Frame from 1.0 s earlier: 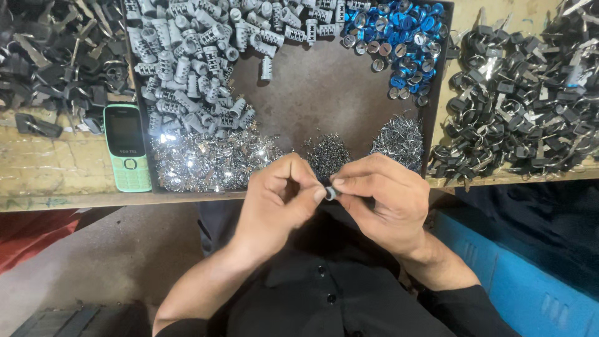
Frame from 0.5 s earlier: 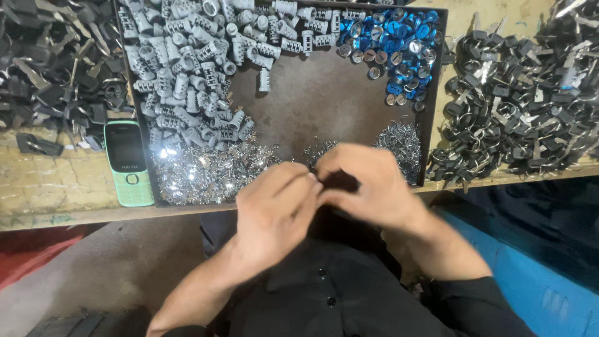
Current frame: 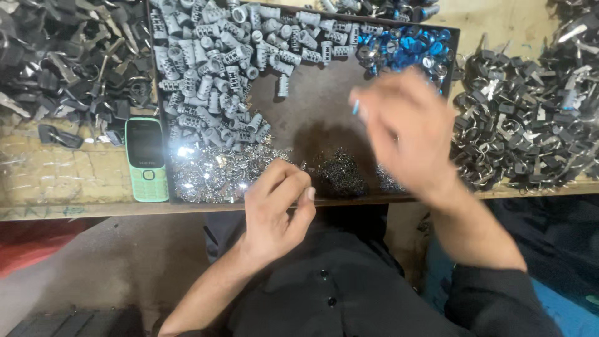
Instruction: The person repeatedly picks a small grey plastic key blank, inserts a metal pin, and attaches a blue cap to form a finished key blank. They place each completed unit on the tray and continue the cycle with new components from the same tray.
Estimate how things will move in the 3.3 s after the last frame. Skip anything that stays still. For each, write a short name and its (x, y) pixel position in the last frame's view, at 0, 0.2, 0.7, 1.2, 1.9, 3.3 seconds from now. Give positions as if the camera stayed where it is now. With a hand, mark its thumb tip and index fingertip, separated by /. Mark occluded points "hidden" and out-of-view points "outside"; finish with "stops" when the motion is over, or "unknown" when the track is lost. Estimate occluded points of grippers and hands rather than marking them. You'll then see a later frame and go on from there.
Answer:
round blue cap: (356, 108) (341, 177) (332, 193) (339, 205) hidden (326, 190)
left hand: (308, 189)/(308, 185) (326, 200)/(321, 193) (332, 211)/(324, 203) (333, 213)/(326, 209) (331, 207)/(332, 196) (322, 191)/(329, 182)
right hand: (362, 102)/(358, 97) (343, 182)/(339, 166) (340, 201)/(333, 181) (339, 212)/(340, 198) (335, 220)/(346, 190) (401, 169)/(401, 154)

